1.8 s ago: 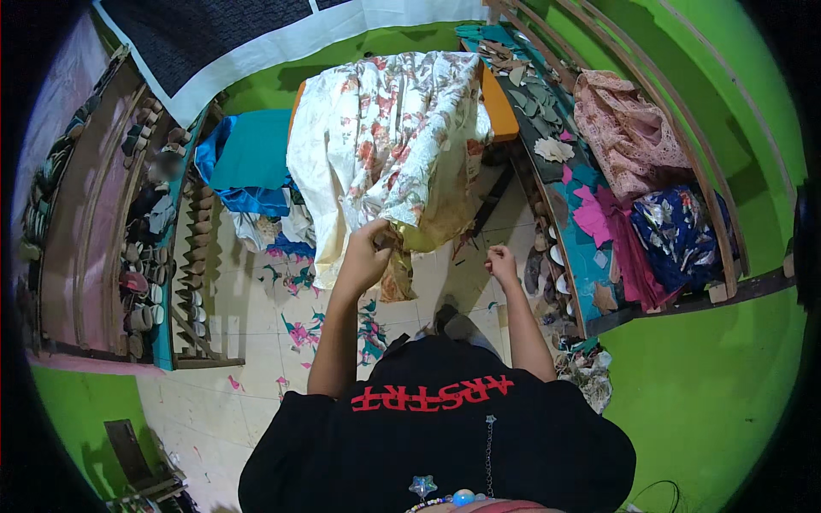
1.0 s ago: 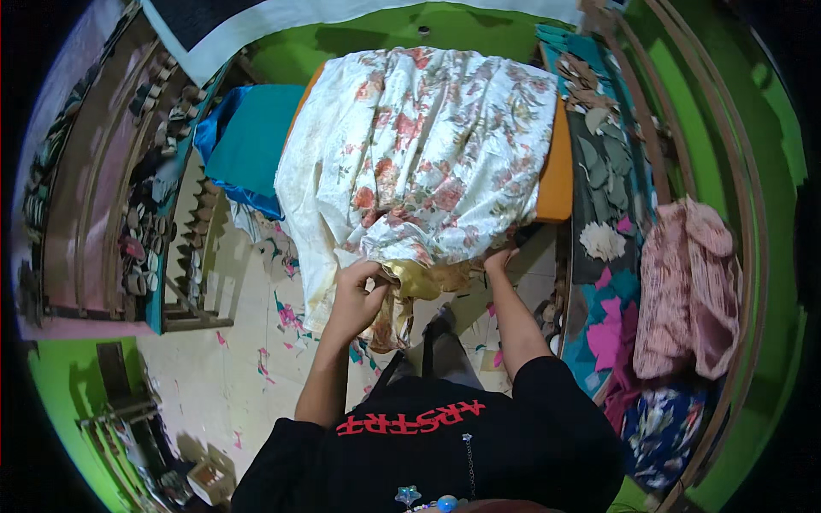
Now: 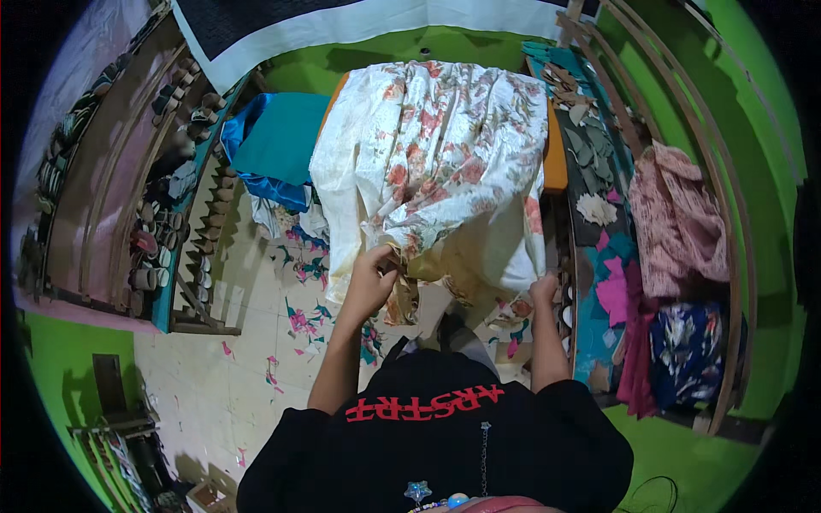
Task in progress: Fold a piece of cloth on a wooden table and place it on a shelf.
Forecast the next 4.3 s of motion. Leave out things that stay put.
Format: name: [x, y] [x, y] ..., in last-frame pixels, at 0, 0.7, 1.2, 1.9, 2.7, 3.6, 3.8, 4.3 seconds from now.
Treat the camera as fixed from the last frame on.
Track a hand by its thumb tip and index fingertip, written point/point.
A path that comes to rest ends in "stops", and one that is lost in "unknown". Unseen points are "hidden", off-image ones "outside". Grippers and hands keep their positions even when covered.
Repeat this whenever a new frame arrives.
white floral cloth with gold lining: [430, 167] [431, 196] [447, 193] [432, 205] [430, 212] stops
left hand: [393, 272]/[395, 264] [389, 319]/[391, 312] [417, 317]/[424, 306] [419, 328]/[428, 315] [433, 336]/[438, 329] [424, 346]/[437, 339] stops
right hand: [540, 279]/[545, 275] [531, 309]/[550, 304] [556, 347]/[553, 351] [506, 333]/[506, 328] [454, 328]/[448, 320] [474, 323]/[471, 317] [474, 322]/[472, 318] [483, 324]/[478, 318]

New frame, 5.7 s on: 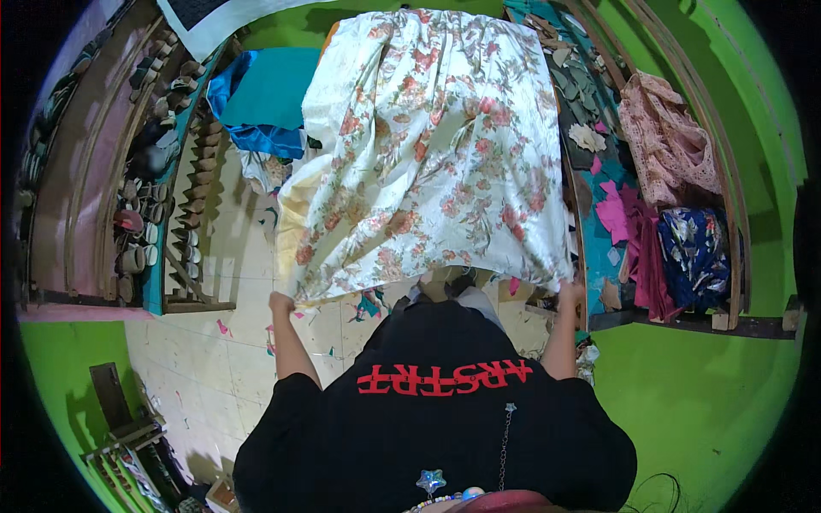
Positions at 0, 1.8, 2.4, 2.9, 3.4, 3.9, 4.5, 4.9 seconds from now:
white floral cloth with gold lining: [426, 167] [465, 365] [409, 314] [377, 282] [401, 247] [388, 132] [381, 120] [377, 102]
left hand: [294, 307]/[284, 304] [348, 272]/[353, 261] [175, 219]/[179, 222] [162, 223]/[166, 219] [286, 80]/[296, 68] [395, 18]/[413, 11] [390, 11]/[401, 2] [345, 180]/[331, 179]
right hand: [561, 280]/[569, 281] [604, 267]/[604, 263] [615, 253]/[617, 243] [681, 250]/[682, 245] [552, 97]/[547, 92] [433, 17]/[421, 14] [409, 15]/[406, 23] outside

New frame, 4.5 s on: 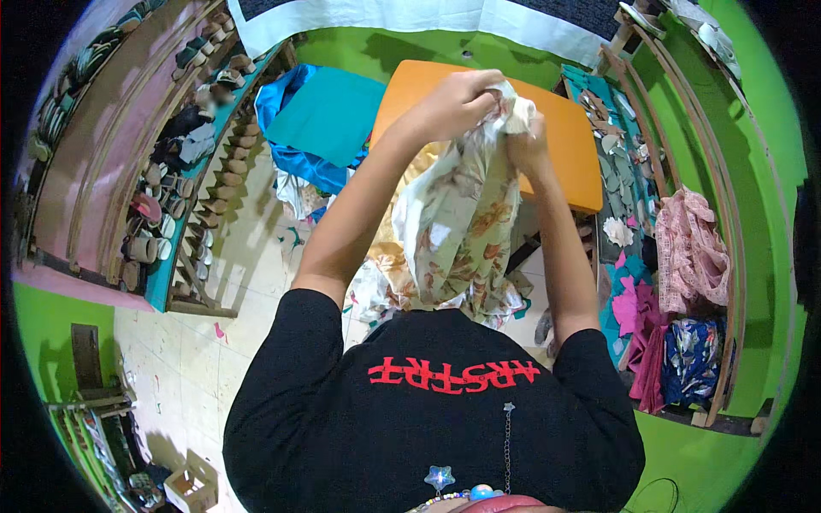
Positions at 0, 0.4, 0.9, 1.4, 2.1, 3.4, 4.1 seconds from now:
white floral cloth with gold lining: [452, 218] [456, 203] [499, 209] [471, 202] [489, 198] [518, 218] [478, 193]
left hand: [490, 100]/[499, 88] [375, 236]/[359, 230] [424, 193]/[422, 190] [467, 116]/[477, 116] [434, 261]/[419, 242] [466, 256]/[458, 215] [386, 72]/[388, 55]
right hand: [504, 107]/[496, 112] [545, 91]/[529, 95] [608, 120]/[595, 104] [527, 127]/[515, 125] [583, 73]/[578, 74] [625, 137]/[620, 133] [635, 151]/[645, 162]

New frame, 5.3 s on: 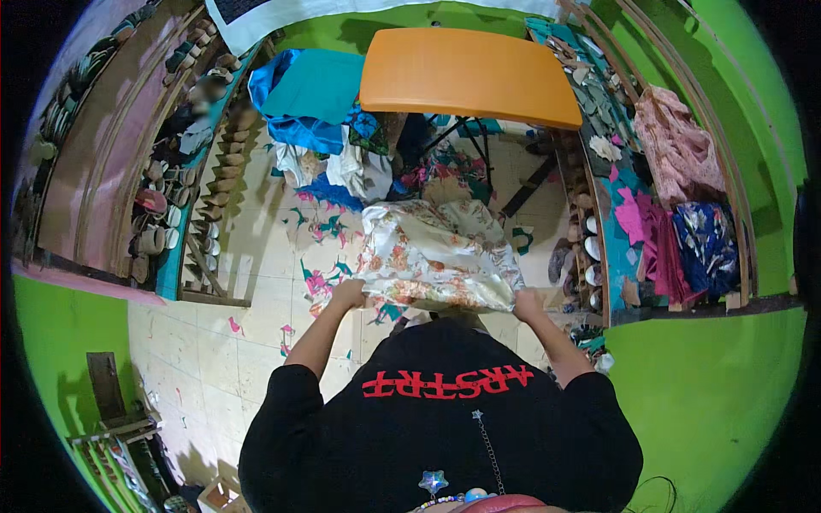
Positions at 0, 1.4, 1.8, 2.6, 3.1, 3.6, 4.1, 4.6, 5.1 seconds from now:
white floral cloth with gold lining: [439, 260] [349, 26] outside outside [440, 48] [457, 28] outside outside [472, 25]
left hand: [364, 300]/[362, 292] outside outside outside [400, 65]/[399, 68] [434, 16]/[444, 22] outside outside [398, 18]/[411, 8]

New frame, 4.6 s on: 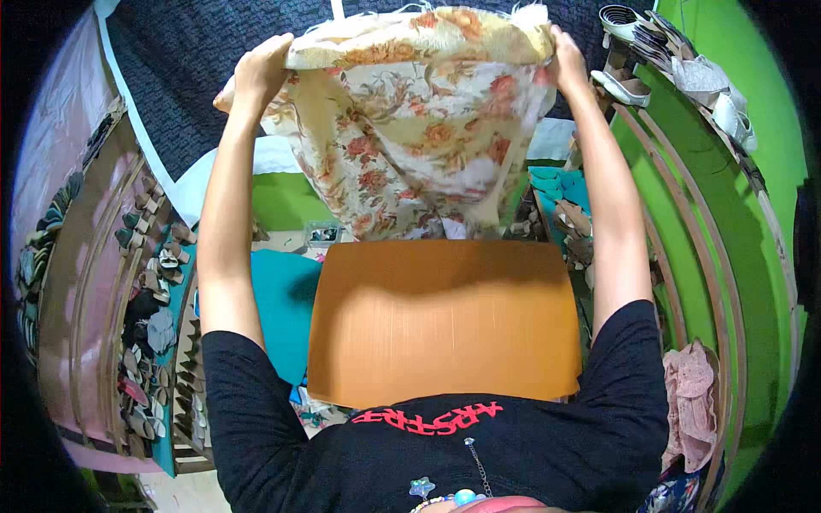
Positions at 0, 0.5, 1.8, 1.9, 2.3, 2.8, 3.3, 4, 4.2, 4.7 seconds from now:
white floral cloth with gold lining: [413, 122] [449, 313] [424, 428] [422, 422] [432, 331] [435, 318] [426, 324] [433, 358] [436, 339] [438, 319]
left hand: [285, 60]/[288, 46] [329, 351]/[345, 336] [295, 498]/[322, 491] [293, 468]/[316, 447] [339, 262]/[340, 222] [332, 355]/[303, 348] [325, 366]/[315, 356] [316, 429]/[303, 417] [324, 374]/[301, 352] [368, 331]/[367, 315]
right hand: [545, 52]/[544, 32] [579, 333]/[589, 321] outside/[547, 500] [544, 505]/[551, 473] [555, 278]/[561, 246] [528, 353]/[561, 340] [519, 378]/[538, 365] [528, 442]/[548, 429] [532, 390]/[564, 368] [505, 349]/[526, 327]

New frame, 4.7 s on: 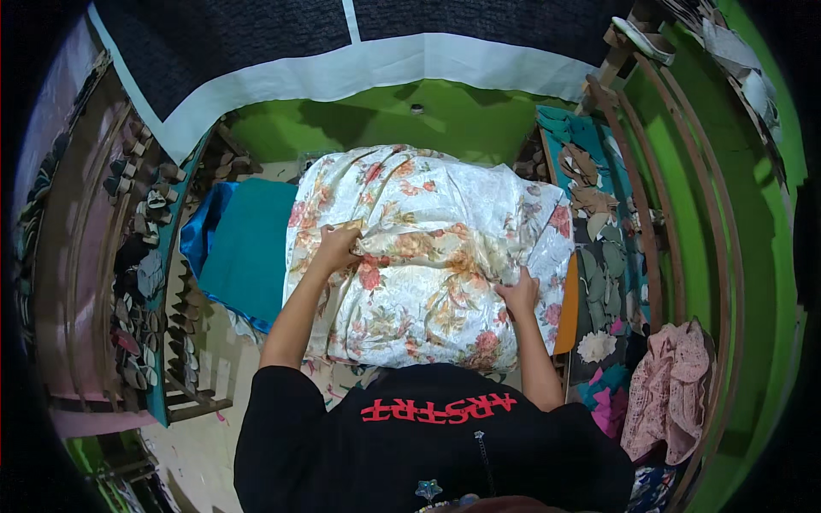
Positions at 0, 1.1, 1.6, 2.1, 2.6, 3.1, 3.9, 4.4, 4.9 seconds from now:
white floral cloth with gold lining: [430, 253] [416, 264] [443, 192] [424, 248] [424, 247] [422, 252] [423, 328] [435, 270] [424, 233]
left hand: [354, 261]/[354, 244] [306, 275]/[306, 258] [357, 104]/[329, 80] [319, 237]/[291, 224] [326, 277]/[292, 267] [309, 289]/[300, 280] [279, 392]/[289, 382] [240, 243]/[255, 227] [287, 223]/[296, 218]
right hand: [498, 292]/[523, 271] [520, 337]/[522, 320] [529, 138]/[568, 115] [512, 260]/[538, 246] [519, 303]/[550, 299] [516, 326]/[525, 315] [542, 420]/[538, 408] [618, 258]/[599, 243] [482, 241]/[499, 223]

